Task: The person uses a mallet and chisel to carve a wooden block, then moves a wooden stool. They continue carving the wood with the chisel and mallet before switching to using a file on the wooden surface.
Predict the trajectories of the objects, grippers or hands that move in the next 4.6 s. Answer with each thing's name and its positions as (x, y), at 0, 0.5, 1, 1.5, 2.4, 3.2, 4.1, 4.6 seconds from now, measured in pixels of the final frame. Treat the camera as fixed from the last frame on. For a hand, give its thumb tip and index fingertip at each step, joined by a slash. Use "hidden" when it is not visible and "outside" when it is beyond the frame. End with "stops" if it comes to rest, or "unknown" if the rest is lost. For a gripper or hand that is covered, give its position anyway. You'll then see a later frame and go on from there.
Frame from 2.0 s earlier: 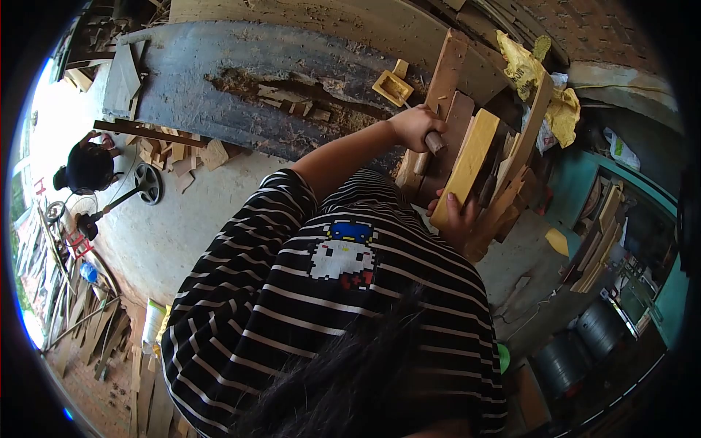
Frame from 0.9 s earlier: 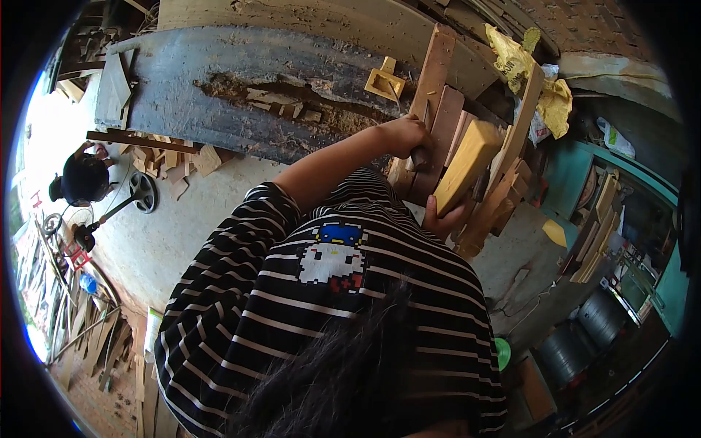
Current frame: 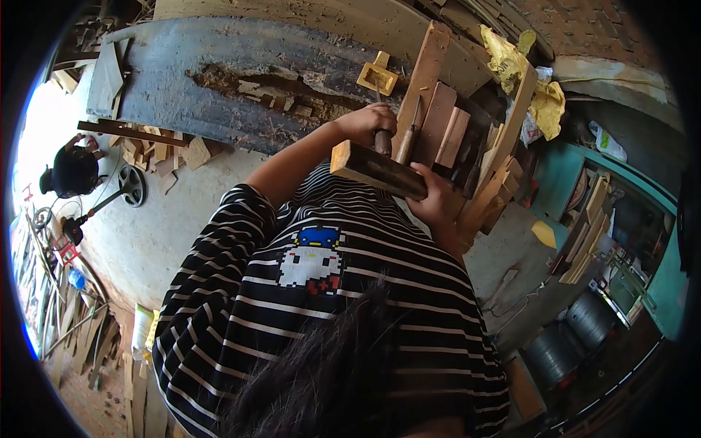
dark-handled chisel: (382, 129) (377, 131) (371, 132) (372, 136) (369, 140) (380, 131) (351, 100) (424, 121)
long yellow wooden mallet: (378, 171) (387, 150) (369, 165) (368, 168) (361, 187) (419, 141) (451, 142) (464, 156)
left hand: (378, 148)/(392, 133) (372, 145)/(383, 135) (377, 142)/(380, 130) (369, 144)/(376, 136) (368, 135)/(377, 136) (374, 130)/(390, 122) (376, 96)/(376, 86) (422, 128)/(436, 116)
right hand: (412, 187)/(417, 167) (414, 177)/(422, 163) (401, 189)/(406, 174) (402, 186)/(407, 172) (403, 184)/(402, 172) (427, 179)/(435, 164) (431, 184)/(434, 179) (432, 187)/(438, 176)

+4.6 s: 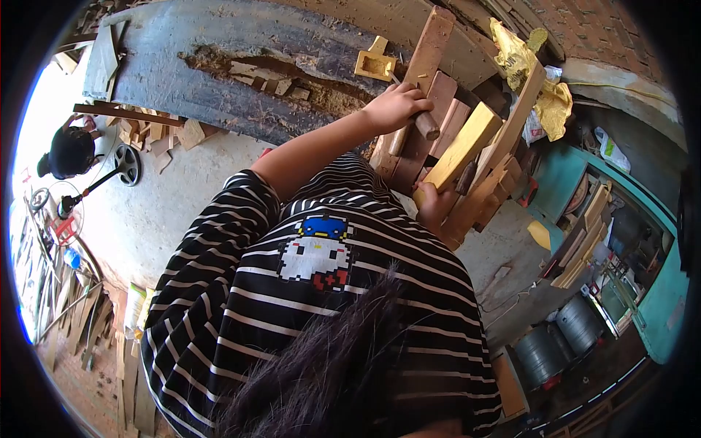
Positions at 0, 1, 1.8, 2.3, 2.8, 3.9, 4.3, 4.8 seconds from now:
dark-handled chisel: (417, 112) (437, 88) (439, 95) (441, 96) (441, 94) (441, 94) (432, 101) (442, 97)
long yellow wooden mallet: (459, 151) (460, 139) (460, 145) (459, 145) (497, 151) (517, 106) (466, 119) (491, 124)
left hand: (415, 119)/(430, 107) (447, 97)/(451, 80) (447, 102)/(455, 90) (448, 103)/(457, 91) (446, 100)/(453, 88) (445, 98)/(450, 86) (432, 108)/(442, 96) (445, 105)/(454, 91)
right hand: (422, 182)/(429, 170) (424, 176)/(431, 167) (422, 181)/(429, 171) (422, 180)/(428, 173) (469, 176)/(467, 165) (492, 138)/(492, 137) (449, 146)/(454, 147) (474, 146)/(468, 147)

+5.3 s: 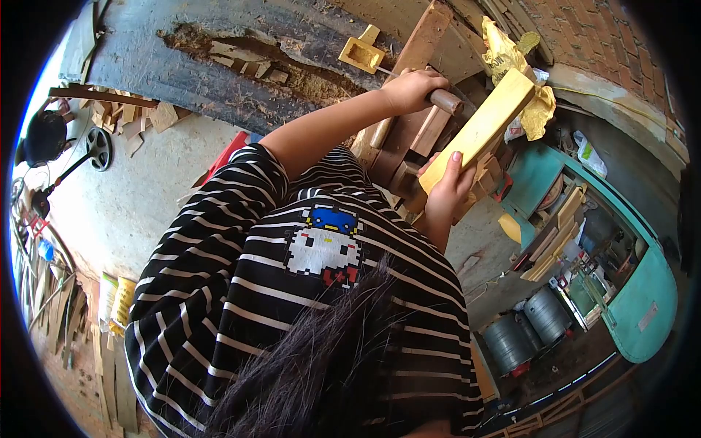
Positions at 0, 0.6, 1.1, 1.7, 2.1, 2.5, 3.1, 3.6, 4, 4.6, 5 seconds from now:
dark-handled chisel: (432, 94) (434, 95) (437, 94) (437, 95) (436, 95) (435, 92) (435, 92) (436, 91) (430, 79) stops
long yellow wooden mallet: (480, 130) (477, 127) (484, 129) (482, 129) (481, 132) (480, 131) (479, 129) (478, 128) (456, 111) (535, 134) (525, 133)
left hand: (435, 101)/(445, 89) (439, 103)/(447, 90) (441, 103)/(449, 94) (441, 102)/(450, 92) (439, 102)/(449, 91) (440, 100)/(449, 90) (439, 99)/(448, 89) (441, 100)/(450, 88) (440, 89)/(446, 75) (441, 92)/(448, 79) (442, 86)/(447, 74)
right hand: (458, 152)/(454, 150) (456, 151)/(455, 144) (466, 154)/(459, 150) (464, 153)/(458, 150) (462, 155)/(455, 153) (461, 155)/(457, 151) (460, 156)/(458, 149) (460, 154)/(456, 150) (445, 142)/(445, 142) (509, 163)/(511, 143) (506, 161)/(494, 147)

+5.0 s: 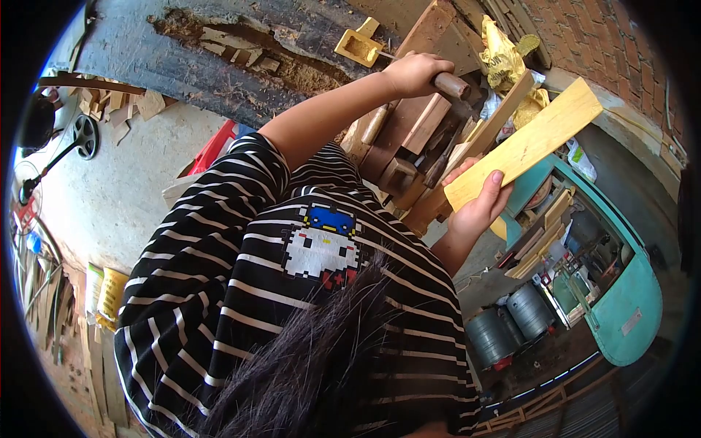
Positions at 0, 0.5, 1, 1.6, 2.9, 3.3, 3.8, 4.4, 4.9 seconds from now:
dark-handled chisel: (435, 79) (436, 75) (435, 72) (436, 75) (293, 116) (228, 129) (230, 129) (236, 126) (384, 427)
long yellow wooden mallet: (526, 146) (525, 143) (525, 142) (541, 209) (521, 374) (477, 405) (458, 414) (474, 396) (506, 269)
left hand: (440, 86)/(447, 75) (443, 83)/(449, 70) (444, 82)/(449, 69) (444, 86)/(446, 73) (287, 124)/(291, 112) (228, 145)/(222, 134) (225, 145)/(219, 133) (251, 141)/(241, 133) outside
right hand: (504, 173)/(492, 155) (504, 169)/(491, 155) (504, 170)/(491, 153) (507, 206)/(511, 169) (549, 389)/(536, 389) (513, 394)/(502, 392) (495, 405)/(485, 401) (485, 424)/(477, 419) (485, 249)/(492, 224)

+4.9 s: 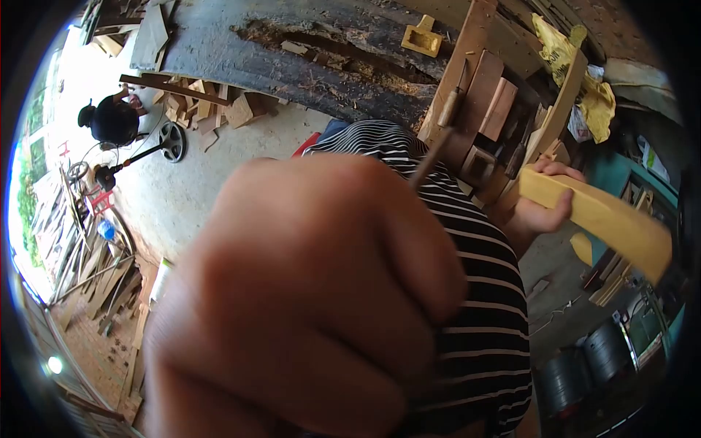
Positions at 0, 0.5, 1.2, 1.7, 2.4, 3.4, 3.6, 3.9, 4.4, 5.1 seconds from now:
dark-handled chisel: (422, 173) (429, 143) (467, 97) (470, 92) (443, 102) (417, 93) (419, 91) (421, 90) (417, 84) (414, 83)
long yellow wooden mallet: (595, 217) (477, 130) (468, 137) (474, 131) (473, 125) (463, 117) (463, 113) (461, 108) (393, 118) (380, 105)
left hand: (342, 311)/(354, 279) (429, 211)/(468, 187) (463, 101)/(476, 94) (466, 96)/(477, 98) (441, 102)/(453, 101) (421, 79)/(428, 90) (423, 78)/(428, 90) (415, 81)/(427, 91) (409, 67)/(430, 79) (406, 70)/(425, 83)
right hand: (568, 192)/(570, 165) (470, 144)/(466, 152) (460, 146)/(476, 149) (469, 149)/(477, 155) (473, 145)/(483, 157) (466, 135)/(469, 144) (467, 135)/(470, 142) (468, 144)/(475, 136) (422, 150)/(442, 125) (406, 126)/(428, 109)

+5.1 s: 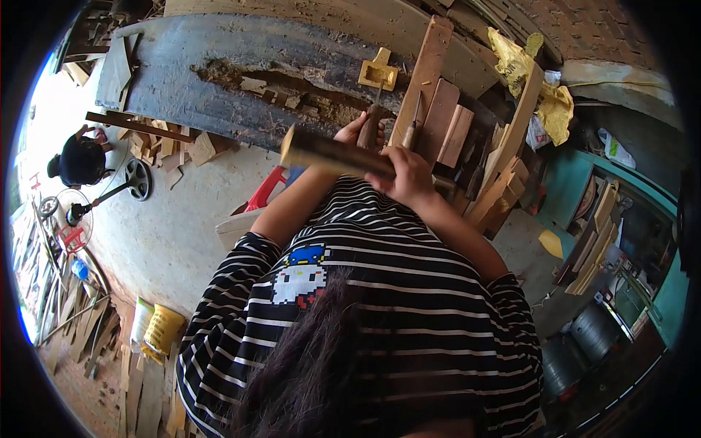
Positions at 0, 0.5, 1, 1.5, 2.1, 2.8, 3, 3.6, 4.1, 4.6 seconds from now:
dark-handled chisel: (371, 125) (370, 131) (369, 128) (366, 141) (346, 102) (346, 66) (343, 69) (423, 97) (424, 106) (332, 123)
long yellow wooden mallet: (340, 155) (335, 185) (345, 172) (387, 122) (437, 164) (420, 140) (429, 140) (434, 142) stops
hollowed yellow wooden block: (378, 76) (378, 76) (378, 76) (378, 76) (378, 76) (373, 77) (369, 78) (442, 110) (439, 104) (436, 104)
left hand: (364, 113)/(382, 124) (359, 122)/(380, 132) (359, 121)/(379, 133) (369, 119)/(380, 126) (358, 116)/(346, 112) (361, 76)/(350, 75) (358, 81)/(349, 80) (431, 114)/(417, 103) (426, 123)/(417, 111) (342, 117)/(340, 126)
right hand: (365, 175)/(386, 156) (364, 195)/(381, 171) (365, 187)/(381, 163) (408, 156)/(416, 152) (446, 176)/(428, 180) (418, 162)/(434, 166) (433, 159)/(443, 149) (402, 151)/(417, 149) (403, 161)/(416, 150) (400, 165)/(402, 142)

